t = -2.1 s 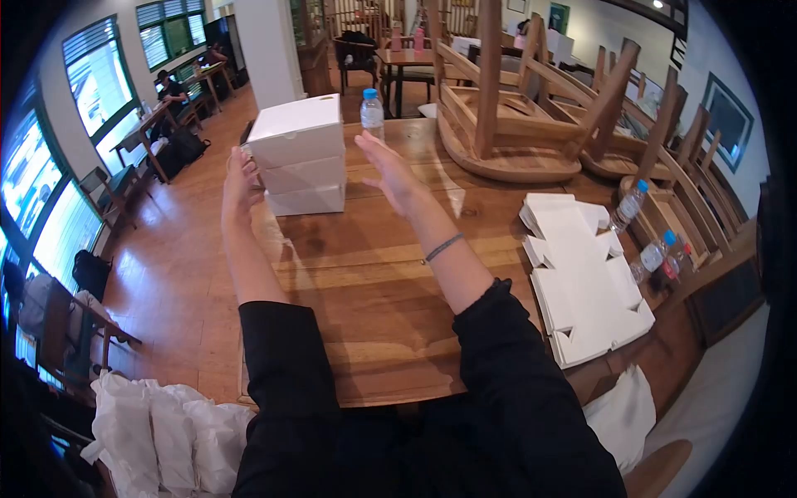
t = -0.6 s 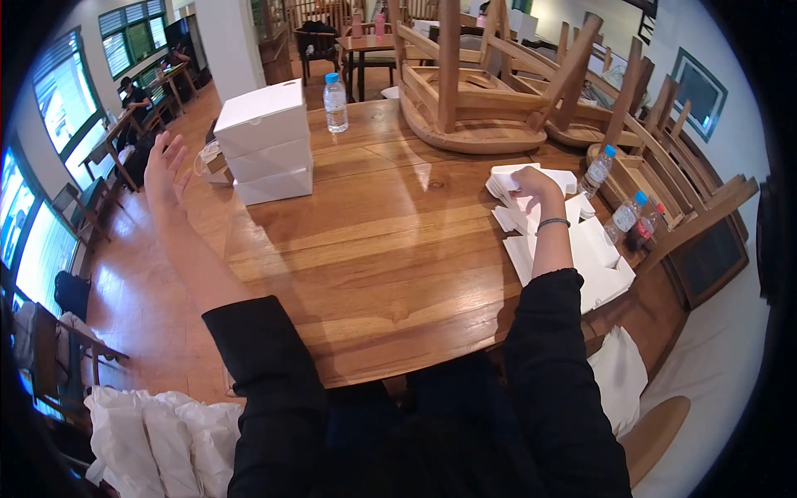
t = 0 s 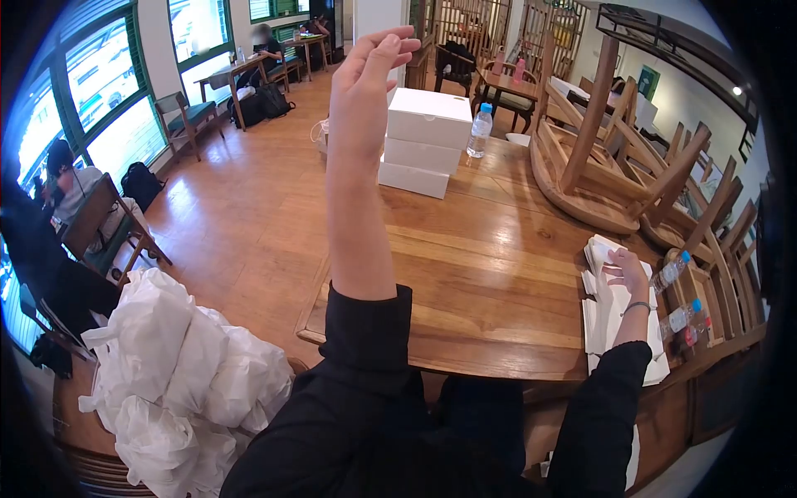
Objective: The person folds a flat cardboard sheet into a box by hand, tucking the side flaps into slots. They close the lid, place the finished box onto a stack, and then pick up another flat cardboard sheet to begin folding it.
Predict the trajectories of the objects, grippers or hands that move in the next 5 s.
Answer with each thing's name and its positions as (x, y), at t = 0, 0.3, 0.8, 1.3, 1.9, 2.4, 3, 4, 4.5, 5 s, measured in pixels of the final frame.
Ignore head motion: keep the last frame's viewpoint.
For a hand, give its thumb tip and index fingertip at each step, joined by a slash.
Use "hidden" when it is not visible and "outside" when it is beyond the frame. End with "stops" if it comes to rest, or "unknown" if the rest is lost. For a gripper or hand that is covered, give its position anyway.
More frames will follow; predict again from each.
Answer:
white cardboard folding box: (616, 305) (622, 296) (607, 275) (548, 309) (573, 253) (557, 255) (559, 250) (558, 253) (558, 251) (558, 245)
left hand: (390, 33)/(409, 27) (413, 30)/(435, 26) (533, 117)/(537, 122) (451, 322)/(486, 312) (500, 264)/(493, 261) (503, 272)/(492, 266) (505, 279)/(497, 271) (475, 283)/(480, 245) (479, 254)/(482, 247) (504, 268)/(509, 264)
right hand: (609, 250)/(614, 259) (629, 233)/(630, 240) (557, 153)/(558, 161) (488, 270)/(485, 258) (543, 324)/(549, 287) (527, 339)/(535, 322) (531, 295)/(541, 293) (529, 292)/(527, 279) stops

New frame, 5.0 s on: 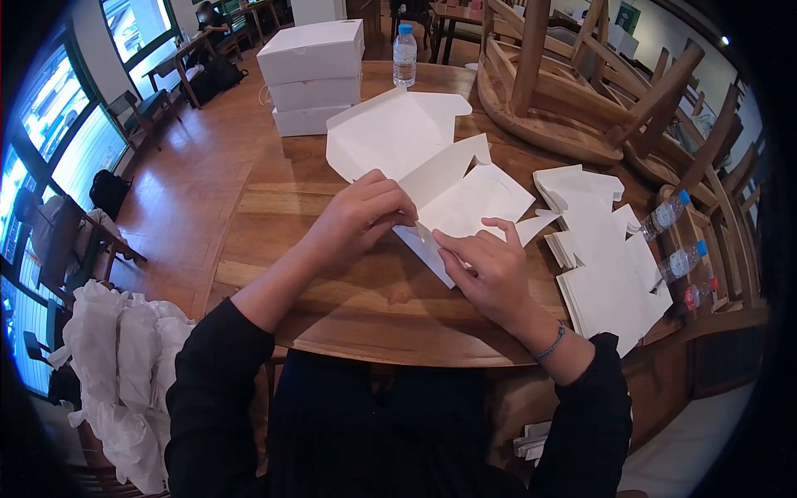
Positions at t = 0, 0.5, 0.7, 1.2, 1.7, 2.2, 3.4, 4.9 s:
white cardboard folding box: (436, 187) (436, 186) (437, 186) (441, 185) (446, 185) (419, 168) (417, 145) (460, 174)
left hand: (403, 222)/(407, 216) (410, 227)/(416, 223) (407, 225)/(419, 222) (416, 244)/(426, 237) (406, 242)/(427, 234) (356, 188)/(363, 182) (471, 179)/(439, 189) (458, 224)/(460, 230)
right hand: (446, 251)/(438, 238) (443, 253)/(436, 240) (441, 259)/(429, 245) (441, 257)/(443, 252) (482, 218)/(483, 207) (514, 190)/(521, 179) (479, 240)/(475, 195) (473, 235)/(466, 234)

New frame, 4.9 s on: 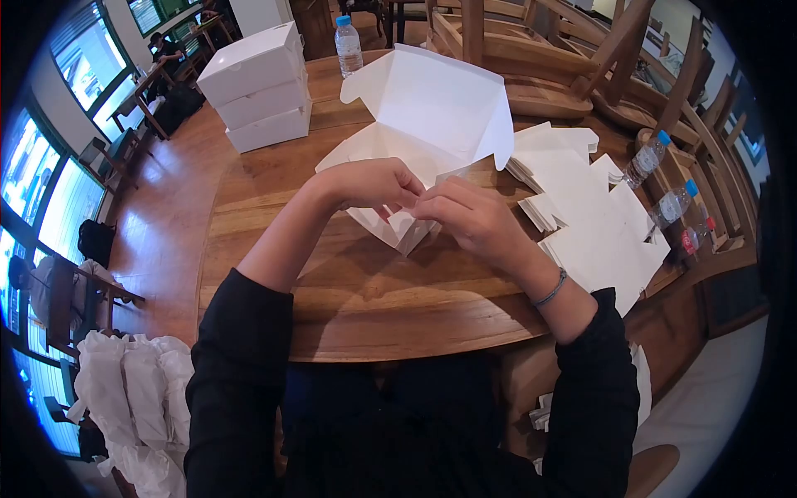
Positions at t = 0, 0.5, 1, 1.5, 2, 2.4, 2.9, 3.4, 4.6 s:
white cardboard folding box: (411, 156) (413, 148) (411, 150) (420, 145) (413, 140) (407, 142) (407, 140) (429, 144) (426, 142)
left hand: (420, 207)/(425, 213) (419, 199)/(420, 204) (418, 220)/(416, 214) (384, 203)/(383, 196) (389, 196)/(391, 193) (374, 187)/(373, 190) (366, 188)/(381, 178) (416, 186)/(414, 191) (420, 184)/(421, 185)
right hand: (434, 216)/(424, 216) (440, 203)/(435, 200) (445, 188)/(443, 182) (459, 169)/(458, 149) (462, 169)/(457, 164) (466, 164)/(467, 162) (461, 169)/(461, 167) (459, 168)/(460, 162) (448, 183)/(445, 173)

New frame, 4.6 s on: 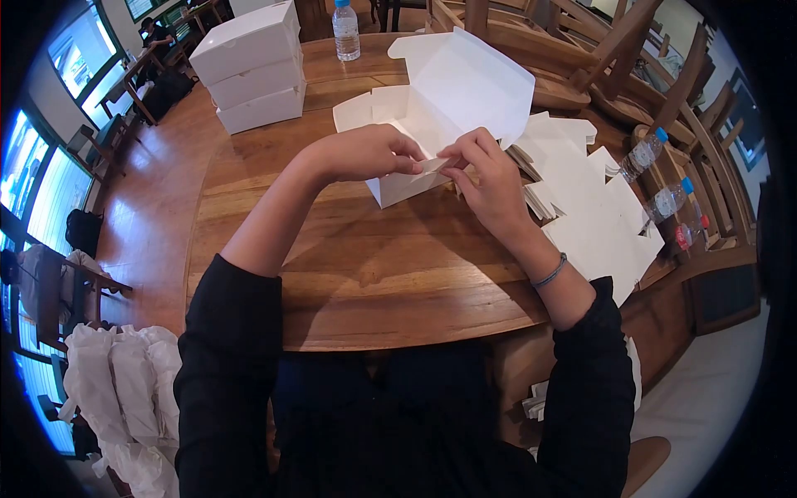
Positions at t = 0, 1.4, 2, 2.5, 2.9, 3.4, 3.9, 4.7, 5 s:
white cardboard folding box: (427, 124) (417, 123) (415, 121) (404, 122) (401, 124) (408, 128) (416, 138) (407, 142) (404, 142)
left hand: (421, 167)/(420, 168) (428, 185)/(421, 167) (410, 168)/(413, 166) (342, 100)/(336, 84) (340, 115)/(340, 112) (323, 77)/(291, 100) (329, 101)/(329, 91) (331, 114)/(326, 113) (341, 112)/(339, 116)
right hand: (450, 166)/(447, 156) (443, 166)/(447, 158) (441, 167)/(436, 162) (455, 160)/(437, 151) (472, 152)/(453, 146) (519, 113)/(528, 96) (500, 113)/(506, 89) (470, 142)/(475, 110) (465, 148)/(469, 119)

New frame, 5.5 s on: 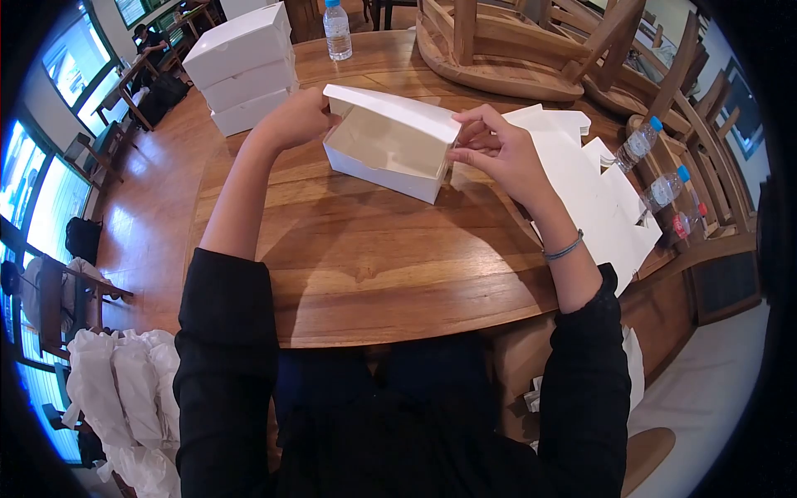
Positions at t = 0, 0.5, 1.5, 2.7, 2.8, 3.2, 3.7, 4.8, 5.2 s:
white cardboard folding box: (390, 141) (401, 135) (401, 135) (402, 133) (402, 133) (414, 119) (402, 95) (344, 89) (344, 87)
left hand: (338, 117)/(329, 115) (363, 125)/(364, 74) (368, 141)/(380, 109) (374, 134)/(379, 113) (373, 136)/(380, 113) (383, 145)/(391, 103) (390, 124)/(379, 85) (341, 108)/(367, 77) (336, 107)/(366, 77)
right hand: (449, 153)/(455, 124) (462, 148)/(458, 103) (444, 166)/(431, 124) (438, 168)/(426, 125) (438, 169)/(424, 126) (448, 142)/(455, 101) (447, 142)/(468, 94) (419, 183)/(418, 143) (416, 185)/(412, 153)

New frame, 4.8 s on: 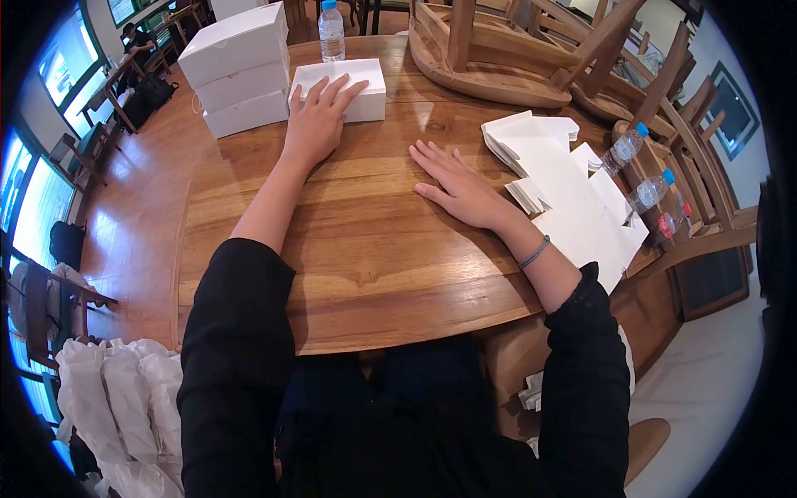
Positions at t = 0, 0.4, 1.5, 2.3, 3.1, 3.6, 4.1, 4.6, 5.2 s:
flat white cardboard box sheet: (569, 197) (569, 197) (579, 207) (592, 153) (445, 266) (456, 251) (433, 243) (421, 249) (415, 258)
left hand: (337, 112)/(365, 81) (333, 111)/(364, 81) (403, 214)/(412, 207) (348, 156)/(360, 147) (399, 327)/(438, 300) (430, 285)/(440, 274) (435, 257)/(429, 251) (435, 266)/(433, 257) (375, 235)/(378, 198)
right hand: (417, 187)/(414, 148) (414, 190)/(410, 158) (520, 149)/(523, 156) (598, 34)/(600, 40) (414, 215)/(409, 207) (485, 353)/(483, 331) (501, 315)/(510, 311) (469, 289)/(476, 284) (445, 277)/(447, 272)

